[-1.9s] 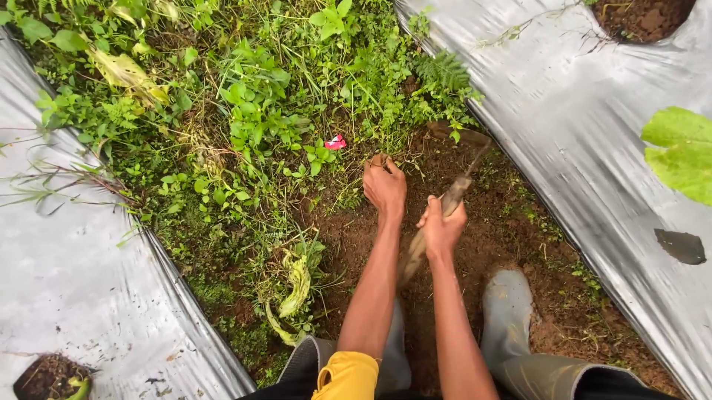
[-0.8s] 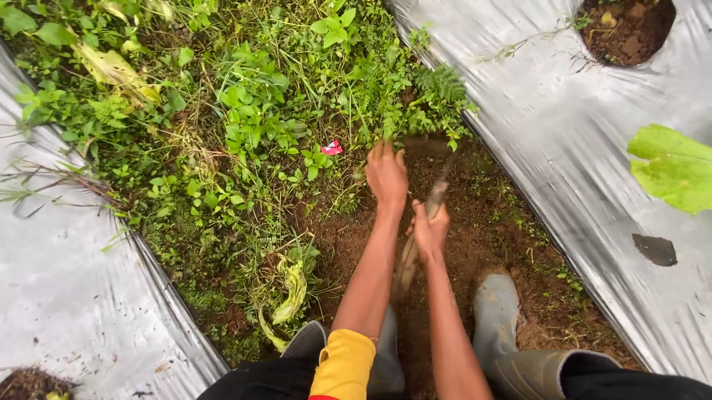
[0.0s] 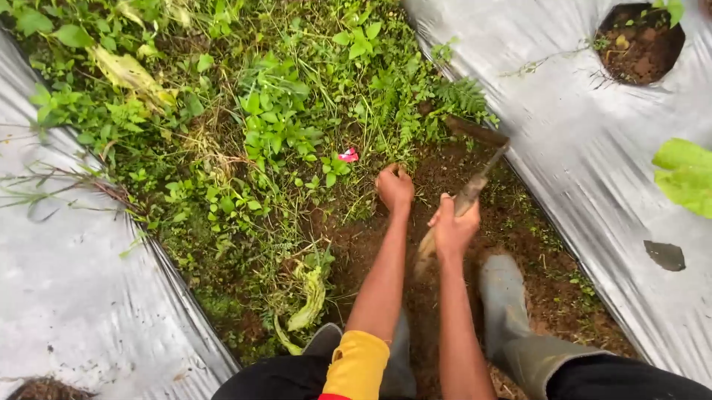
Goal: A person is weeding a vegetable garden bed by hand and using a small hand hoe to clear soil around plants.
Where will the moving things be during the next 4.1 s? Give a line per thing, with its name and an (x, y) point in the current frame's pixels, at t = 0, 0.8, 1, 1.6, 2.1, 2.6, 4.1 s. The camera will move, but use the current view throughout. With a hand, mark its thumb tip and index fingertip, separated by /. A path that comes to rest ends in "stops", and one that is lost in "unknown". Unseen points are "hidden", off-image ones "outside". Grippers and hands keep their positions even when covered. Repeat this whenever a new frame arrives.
small hand hoe with wooden handle: (466, 198) (459, 191) (444, 197) (459, 195) (462, 189) (450, 189) (464, 199)
left hand: (404, 174)/(400, 170) (402, 161)/(399, 157) (418, 146)/(417, 140) (408, 171)/(403, 169) (408, 173)/(410, 170) (406, 174)/(408, 173) (397, 176)/(402, 179)
right hand: (445, 196)/(448, 194) (441, 197)/(442, 201) (431, 210)/(430, 209) (442, 201)/(443, 200) (442, 193)/(445, 193) (433, 194)/(434, 194) (447, 203)/(448, 202)

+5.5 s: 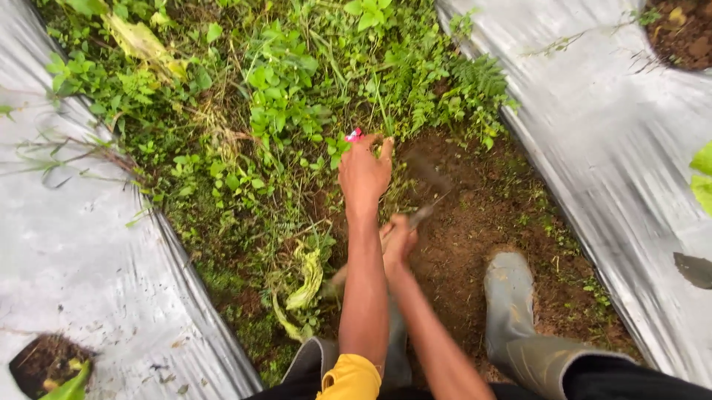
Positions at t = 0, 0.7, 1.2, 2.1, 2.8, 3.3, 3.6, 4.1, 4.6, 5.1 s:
small hand hoe with wooden handle: (407, 224) (414, 237) (425, 245) (447, 227) (448, 228) (420, 216) (461, 201) (406, 244) (405, 223) (386, 209)
clump of uprooted weeds: hidden hidden hidden hidden hidden hidden (393, 159) (385, 167) (384, 166) (379, 188)
left hand: (389, 147)/(383, 142) (431, 155)/(435, 146) (435, 178)/(427, 166) (423, 175)/(423, 174) (410, 178)/(414, 174) (368, 188)/(367, 182) (416, 204)/(413, 182) (337, 222)/(339, 222) (343, 246)/(346, 244) (362, 205)/(363, 200)
right hand: (403, 205)/(404, 211) (419, 233)/(418, 235) (416, 237)/(417, 242) (430, 223)/(432, 227) (431, 221)/(432, 228) (404, 220)/(408, 222) (438, 202)/(443, 201) (391, 239)/(395, 242) (387, 223)/(392, 225) (373, 213)/(374, 214)

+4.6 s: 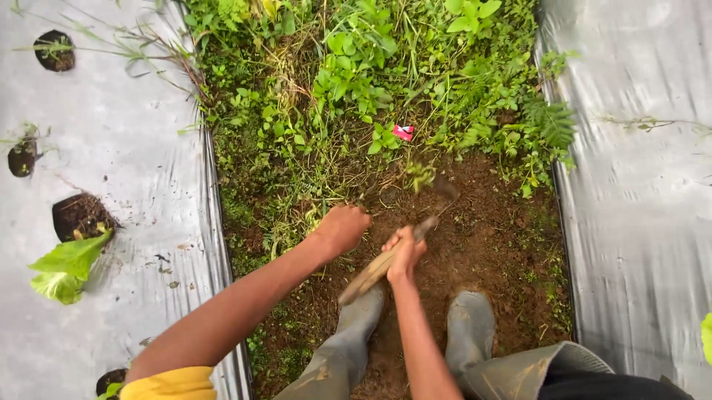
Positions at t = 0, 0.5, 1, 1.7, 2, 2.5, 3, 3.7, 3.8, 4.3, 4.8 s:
small hand hoe with wooden handle: (415, 234) (404, 214) (446, 218) (392, 209) (413, 216) (411, 234) (367, 261) (417, 249) (420, 249) (476, 253) (493, 252)
small pink and white wrapper: (404, 132) (392, 133) hidden hidden hidden hidden hidden (281, 202) (295, 195) stops
clump of uprooted weeds: (419, 174) (406, 192) (406, 192) (406, 192) (406, 192) (406, 192) (349, 217) (327, 223) (343, 225) stops
left hand: (351, 231)/(354, 230) (382, 201)/(386, 197) (385, 154)/(393, 146) (365, 172)/(370, 170) (354, 203)/(359, 199) (319, 233)/(323, 220) (320, 228)/(323, 213) (310, 239)/(310, 236) (305, 239)/(303, 240) (422, 202)/(424, 191) (517, 171)/(528, 168)
right hand: (398, 227)/(402, 231) (390, 213)/(391, 214) (426, 211)/(429, 213) (382, 210)/(382, 210) (391, 210)/(396, 214) (389, 230)/(394, 232) (349, 261)/(353, 264) (399, 242)/(403, 247) (403, 242)/(408, 247) (460, 240)/(463, 244) (484, 236)/(489, 245)

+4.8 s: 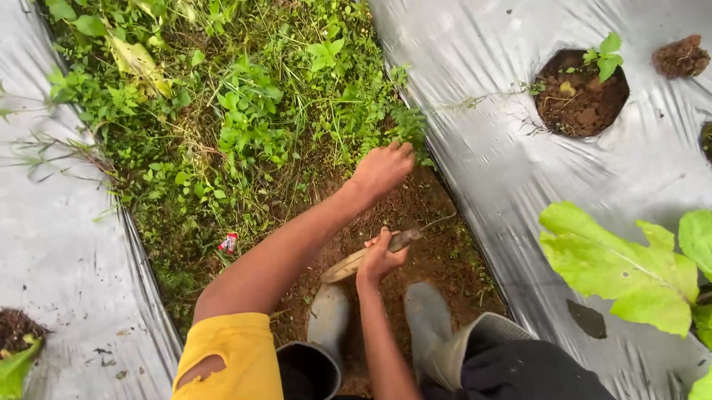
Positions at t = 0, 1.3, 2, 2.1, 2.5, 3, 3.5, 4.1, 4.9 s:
small hand hoe with wooden handle: (397, 240) (398, 218) (391, 201) (392, 201) (385, 202) (395, 207) (387, 209) (413, 221) (401, 221)
left hand: (396, 166)/(405, 162) (391, 148)/(393, 145) (383, 149)/(387, 146) (385, 153)/(383, 154) (388, 163)/(382, 167) (385, 160)/(382, 164) (379, 158)/(375, 164) (402, 164)/(400, 150) (389, 162)/(385, 156)
right hand: (386, 228)/(391, 235) (382, 213)/(381, 219) (375, 202)/(375, 207) (377, 204)/(377, 208) (375, 206)/(374, 211) (379, 216)/(381, 215) (373, 214)/(379, 214) (396, 217)/(392, 222) (385, 222)/(385, 227)

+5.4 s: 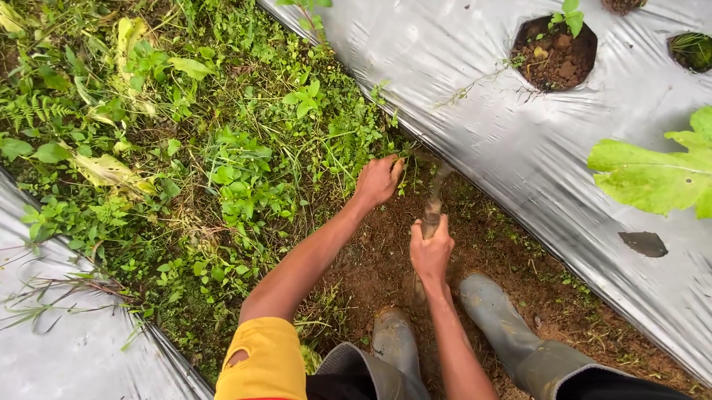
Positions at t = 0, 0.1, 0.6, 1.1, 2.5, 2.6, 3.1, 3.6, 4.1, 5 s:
small hand hoe with wooden handle: (432, 217) (434, 217) (440, 219) (450, 217) (459, 216) (461, 216) (434, 222) (428, 203) (420, 213) (396, 209)
left hand: (400, 165)/(399, 166) (399, 168)/(398, 170) (395, 173)/(392, 183) (397, 168)/(396, 176) (389, 183)/(392, 173) (380, 190)/(384, 180) (380, 190)/(380, 186) (393, 193)/(397, 169) (386, 184)/(398, 170) (353, 180)/(363, 162)
right hand: (421, 225)/(423, 226) (421, 225)/(423, 226) (428, 226)/(430, 222) (434, 222)/(435, 227) (442, 223)/(440, 227) (442, 223)/(441, 226) (413, 229)/(415, 230) (417, 215)/(420, 215) (407, 222)/(410, 224) (382, 217)/(383, 216)

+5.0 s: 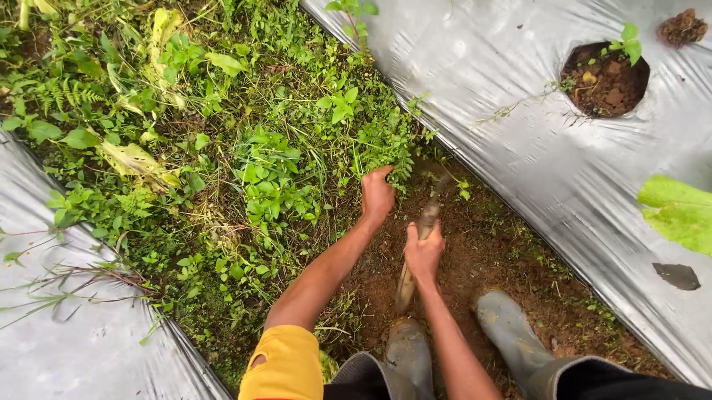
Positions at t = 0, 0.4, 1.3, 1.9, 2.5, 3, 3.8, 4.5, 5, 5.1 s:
small hand hoe with wooden handle: (427, 220) (426, 224) (430, 224) (436, 221) (421, 230) (430, 227) (423, 228) (444, 215) (435, 211) (438, 210)
left hand: (384, 187)/(395, 170) (382, 193)/(391, 178) (379, 199)/(392, 188) (394, 203)/(389, 189) (378, 202)/(381, 193) (371, 196)/(380, 188) (376, 197)/(378, 185) (413, 168)/(405, 149) (401, 171)/(373, 154) (411, 172)/(383, 145)
right hand: (412, 226)/(414, 226) (408, 231)/(411, 229) (414, 228)/(416, 231) (418, 222)/(420, 223) (403, 231)/(407, 234) (413, 227)/(415, 228) (406, 231)/(408, 234) (423, 216)/(425, 221) stops

